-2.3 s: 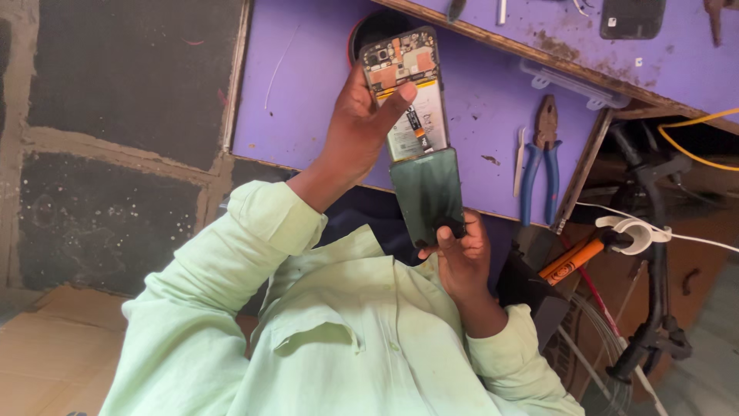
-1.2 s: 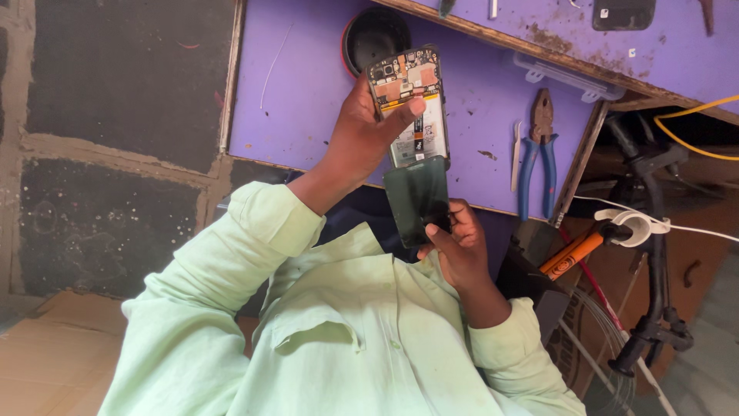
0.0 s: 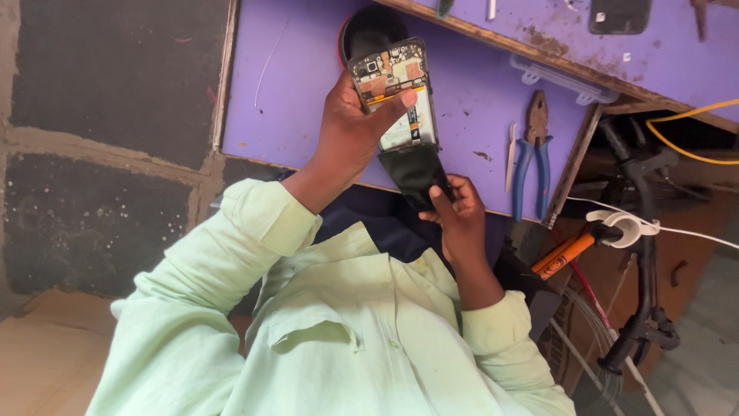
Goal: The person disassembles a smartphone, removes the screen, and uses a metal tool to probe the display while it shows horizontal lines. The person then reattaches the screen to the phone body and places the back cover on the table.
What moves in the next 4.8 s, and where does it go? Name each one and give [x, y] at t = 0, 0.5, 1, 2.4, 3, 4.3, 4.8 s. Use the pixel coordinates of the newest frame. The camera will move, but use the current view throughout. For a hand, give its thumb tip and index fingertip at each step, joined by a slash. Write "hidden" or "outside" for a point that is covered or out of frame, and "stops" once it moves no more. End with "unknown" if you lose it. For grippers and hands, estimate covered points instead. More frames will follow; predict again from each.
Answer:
opened smartphone body with exposed battery: [396, 98] [429, 38] [448, 82] [454, 98] [462, 107] stops
black phone screen panel: [416, 177] [431, 133] [439, 153] [437, 166] [447, 174] stops
left hand: [407, 97]/[398, 65] [445, 38]/[430, 4] [464, 91]/[459, 52] [461, 113]/[456, 68] [466, 123]/[460, 76] stops
right hand: [435, 190]/[437, 179] [438, 153]/[452, 139] [471, 81]/[483, 58] [475, 99]/[485, 92] [483, 115]/[491, 102] [482, 108]/[492, 99] [486, 113]/[493, 98]

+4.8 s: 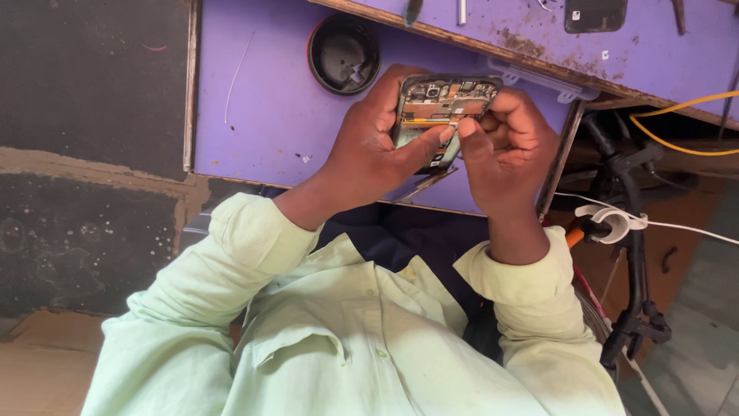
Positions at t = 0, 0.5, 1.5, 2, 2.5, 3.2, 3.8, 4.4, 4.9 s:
opened smartphone body with exposed battery: [441, 118] [443, 122] [426, 117] [388, 88] [364, 68] [300, 79] [314, 84] [342, 74] [337, 78]
black phone screen panel: [427, 184] [428, 186] [423, 205] [418, 177] [399, 146] [381, 148] [387, 182] [395, 175] [394, 177]
left hand: [447, 133]/[440, 84] [448, 137]/[442, 93] [442, 113]/[432, 67] [395, 70]/[377, 40] [359, 51]/[342, 46] [277, 59]/[261, 44] [284, 70]/[286, 52] [321, 109]/[328, 85] [319, 105]/[323, 97]
right hand: [467, 123]/[475, 106] [466, 125]/[474, 117] [466, 107]/[459, 75] [442, 113]/[433, 75] [363, 148]/[412, 63] [447, 42]/[480, 6] [313, 129]/[325, 59] [328, 107]/[346, 37] [325, 111]/[346, 43]

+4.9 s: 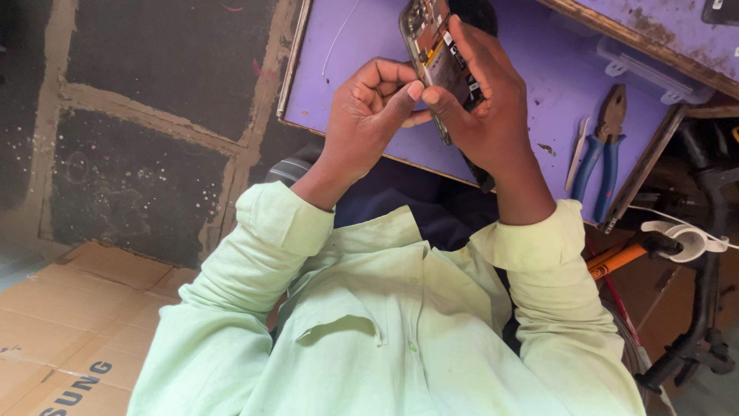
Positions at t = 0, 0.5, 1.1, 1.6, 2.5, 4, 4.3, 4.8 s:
opened smartphone body with exposed battery: [439, 60] [437, 63] [434, 63] [432, 64] [431, 61] [413, 48] stops
black phone screen panel: [479, 173] [485, 178] [488, 177] [484, 167] [479, 124] [486, 137] stops
left hand: [414, 87]/[417, 79] [414, 89]/[416, 83] [408, 92]/[408, 82] [407, 90]/[404, 81] [403, 84]/[404, 76] [382, 71]/[376, 63] stops
right hand: [421, 95]/[457, 24] [418, 103]/[458, 25] [412, 117]/[464, 24] [425, 120]/[478, 16] [436, 161]/[517, 77] [447, 174]/[544, 102] [445, 171]/[544, 101] [443, 167]/[537, 101]

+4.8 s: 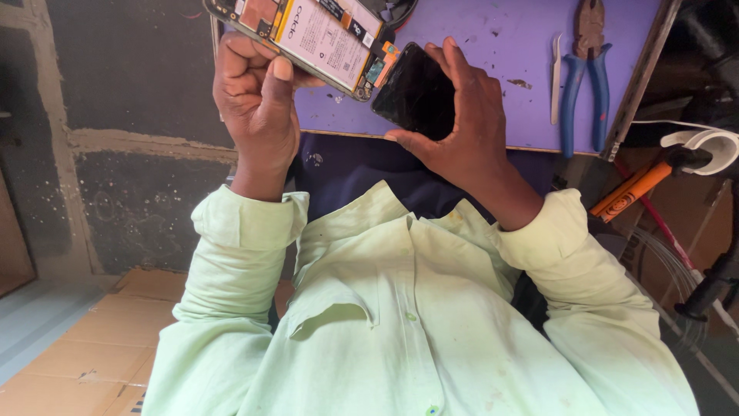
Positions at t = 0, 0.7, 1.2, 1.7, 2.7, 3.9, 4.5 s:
opened smartphone body with exposed battery: [306, 25] [314, 28] [315, 36] [324, 35] [333, 34] [374, 45] [376, 54]
black phone screen panel: [416, 92] [418, 93] [415, 95] [418, 95] [409, 91] [474, 104] [493, 125]
left hand: [279, 61]/[273, 53] [288, 59]/[283, 53] [291, 65]/[291, 60] [298, 60]/[297, 54] [310, 63]/[307, 54] [330, 56]/[331, 64] [352, 70]/[342, 73]
right hand: [389, 138]/[455, 41] [390, 135]/[450, 40] [389, 135]/[441, 42] [394, 135]/[444, 44] [363, 123]/[421, 30] [351, 103]/[356, 86] [364, 58]/outside

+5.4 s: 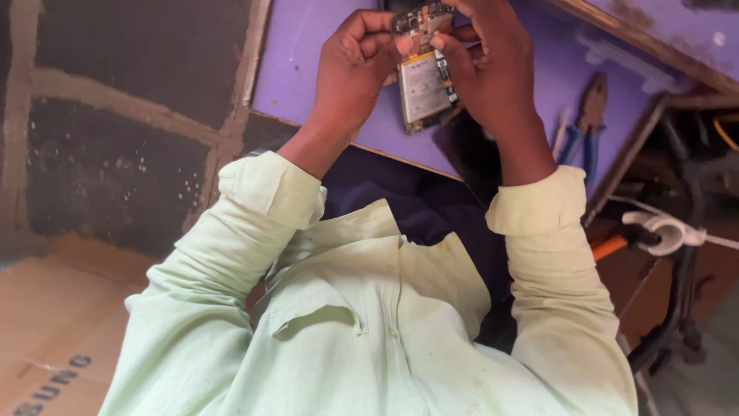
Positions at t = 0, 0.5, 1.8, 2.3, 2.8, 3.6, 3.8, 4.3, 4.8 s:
opened smartphone body with exposed battery: [425, 69] [414, 61] [420, 68] [420, 71] [423, 67] [427, 44] [430, 45] [464, 55] [467, 53]
left hand: [408, 40]/[402, 25] [401, 40]/[397, 21] [401, 46]/[395, 25] [403, 46]/[399, 25] [408, 49]/[400, 29] [400, 41]/[388, 23] [405, 46]/[395, 25] [416, 57]/[439, 0] [425, 59]/outside
right hand: [441, 41]/outside [429, 44]/[443, 7] [438, 25]/outside [439, 26]/[444, 6] [445, 20]/outside [446, 36]/[436, 24] [442, 29]/[439, 15] [471, 10]/[475, 7] [481, 0]/outside

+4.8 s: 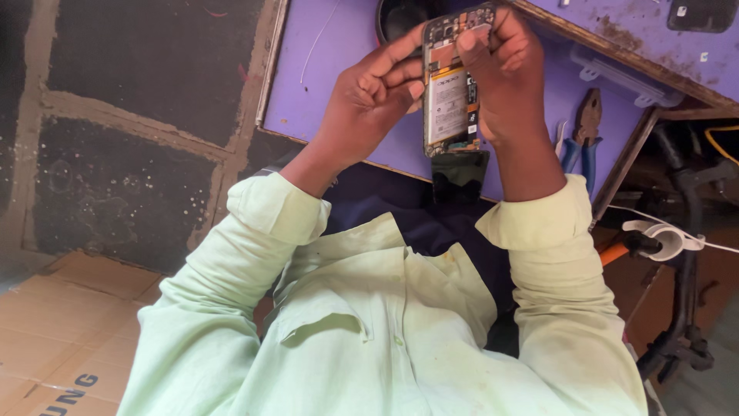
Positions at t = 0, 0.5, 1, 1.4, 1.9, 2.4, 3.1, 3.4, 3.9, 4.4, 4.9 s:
opened smartphone body with exposed battery: [455, 83] [560, 61] [623, 84] [681, 127] [666, 131] [644, 126] [650, 133] [655, 139] [648, 142] [652, 145] [646, 139]
black phone screen panel: [458, 178] [490, 169] [528, 186] [584, 211] [572, 222] [552, 215] [565, 222] [544, 219] [538, 220] [561, 227] [564, 225]
left hand: [418, 90]/[428, 29] [523, 60]/[557, 2] [574, 80]/[614, 31] [630, 112]/[679, 68] [623, 120]/[670, 79] [608, 112]/[645, 73] [613, 120]/[664, 79] [620, 124]/[667, 85] [611, 131]/[665, 90] [616, 140]/[676, 96] [601, 127]/[663, 91]
right hand: [465, 38]/[468, 34] outside/[604, 2] [708, 27]/[681, 28] outside outside/[730, 89] [733, 84]/[705, 75] [736, 84]/[711, 86] outside/[718, 89] outside/[716, 86] [713, 121]/outside [694, 118]/[721, 73]

